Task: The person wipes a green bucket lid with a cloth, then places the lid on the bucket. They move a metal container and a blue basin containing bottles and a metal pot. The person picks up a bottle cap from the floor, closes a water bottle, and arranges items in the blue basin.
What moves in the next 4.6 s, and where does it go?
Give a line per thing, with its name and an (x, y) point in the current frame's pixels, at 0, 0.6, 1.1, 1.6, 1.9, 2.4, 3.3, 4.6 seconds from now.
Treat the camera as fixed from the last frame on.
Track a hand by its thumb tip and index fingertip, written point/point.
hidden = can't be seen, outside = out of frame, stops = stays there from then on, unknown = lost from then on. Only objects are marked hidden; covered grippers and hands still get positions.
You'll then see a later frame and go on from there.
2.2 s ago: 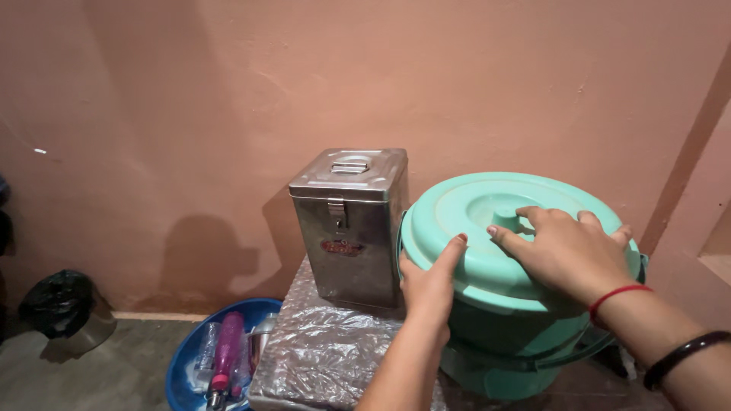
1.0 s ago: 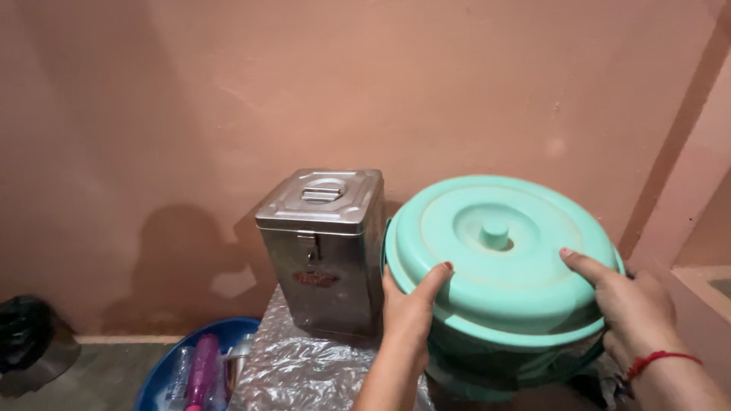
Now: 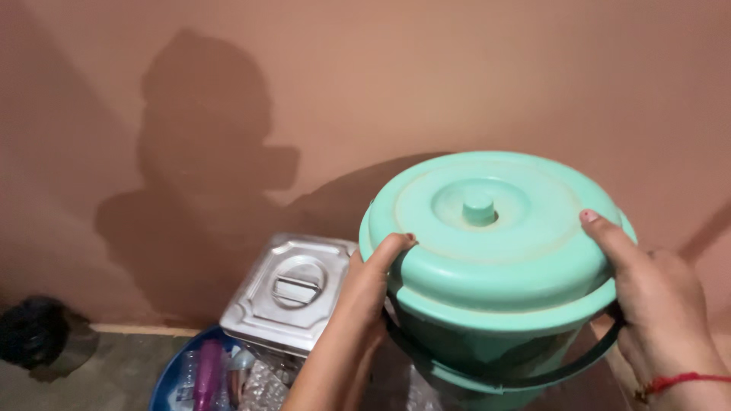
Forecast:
green plastic bucket with lid: (496, 272) (538, 245) hidden hidden hidden hidden outside outside
left hand: (407, 238)/(411, 233) (333, 220)/(350, 232) unknown
right hand: (600, 221)/(592, 250) (636, 74)/(628, 126) unknown

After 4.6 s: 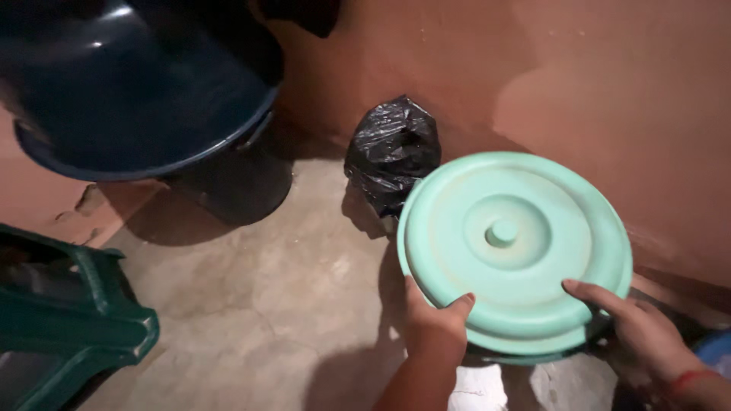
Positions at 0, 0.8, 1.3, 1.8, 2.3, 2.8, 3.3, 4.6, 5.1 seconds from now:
green plastic bucket with lid: (513, 256) (493, 237) (498, 219) stops
left hand: (470, 295)/(417, 274) (467, 272)/(403, 247) (587, 318)/(521, 290) outside unknown
right hand: (571, 286)/(565, 290) (547, 249)/(559, 271) (626, 282)/(615, 293) outside unknown

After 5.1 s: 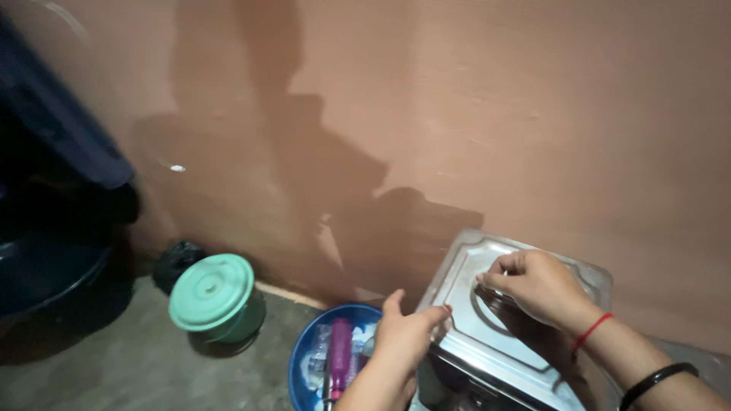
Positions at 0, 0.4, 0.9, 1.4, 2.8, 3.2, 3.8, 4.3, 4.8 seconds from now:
square steel container: (512, 337) (292, 324) (56, 337) (98, 303) (177, 257) (181, 250) (193, 242) (197, 243) (200, 242)
left hand: (446, 307)/(403, 291) (224, 314)/(193, 341) outside (45, 324)/(77, 325) (136, 263)/(144, 272) (142, 254)/(150, 260) (158, 239)/(157, 253) (162, 238)/(160, 255) (164, 239)/(164, 251)
right hand: (477, 277)/(489, 292) (253, 266)/(269, 274) (4, 286)/(29, 289) (55, 282)/(71, 283) (186, 249)/(207, 254) (186, 246)/(199, 255) (196, 233)/(212, 240) (200, 233)/(212, 243) (204, 235)/(217, 244)

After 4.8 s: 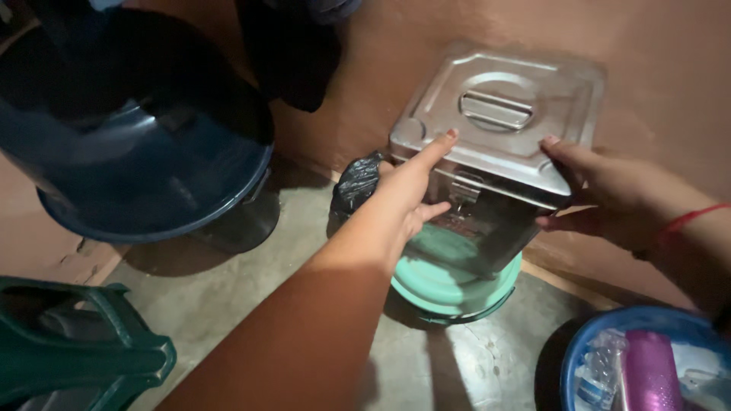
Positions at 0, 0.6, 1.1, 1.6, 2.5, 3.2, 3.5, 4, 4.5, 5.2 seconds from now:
square steel container: (493, 158) (528, 175) stops
blue basin with bottles and steel jar: (646, 368) (646, 368) (646, 368) (646, 368) (684, 404) (634, 383) (608, 369) (630, 395) outside outside
left hand: (454, 137)/(392, 162) (477, 165)/(436, 172) (676, 330)/(618, 315) outside outside outside outside outside outside unknown
right hand: (549, 144)/(540, 170) (599, 156)/(596, 191) outside/(729, 334) outside outside outside outside outside outside unknown

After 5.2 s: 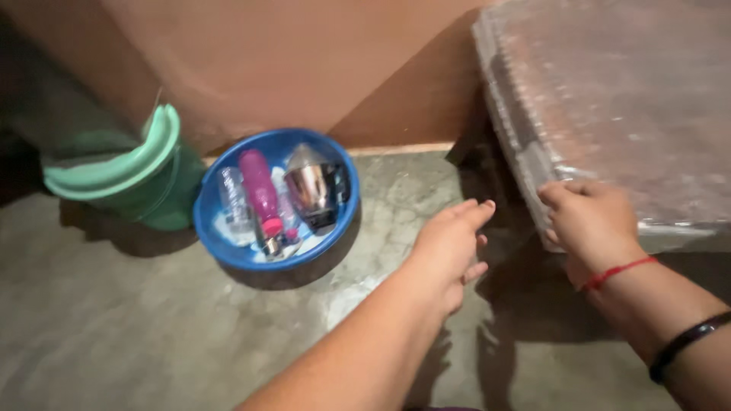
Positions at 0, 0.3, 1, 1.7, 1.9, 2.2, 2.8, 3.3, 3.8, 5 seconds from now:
low table with plastic cover: (623, 114) (623, 114) (623, 114) (623, 114) outside outside outside outside outside outside
left hand: (489, 208)/(477, 203) (570, 225)/(532, 230) (594, 220)/(571, 237) (510, 321)/(505, 325) (484, 368)/(480, 365) outside outside outside outside outside
right hand: (542, 188)/(541, 192) (646, 232)/(648, 247) (686, 217)/(634, 248) (639, 343)/(597, 361) (622, 404)/outside outside outside outside outside outside

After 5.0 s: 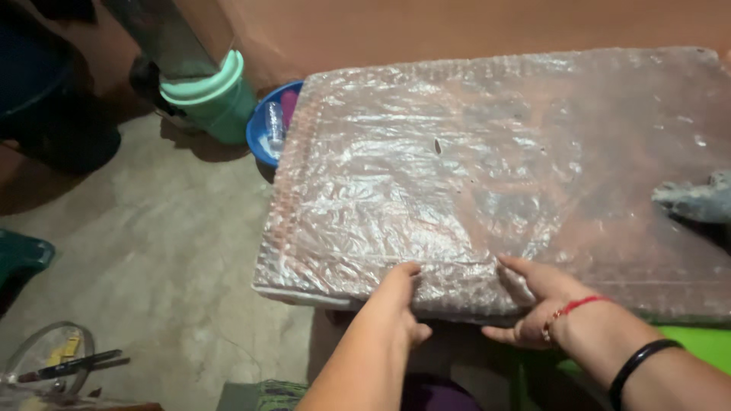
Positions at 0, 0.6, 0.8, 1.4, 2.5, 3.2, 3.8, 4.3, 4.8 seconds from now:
low table with plastic cover: (503, 185) (630, 65) stops
left hand: (416, 264)/(412, 287) outside unknown
right hand: (506, 253)/(506, 269) outside unknown

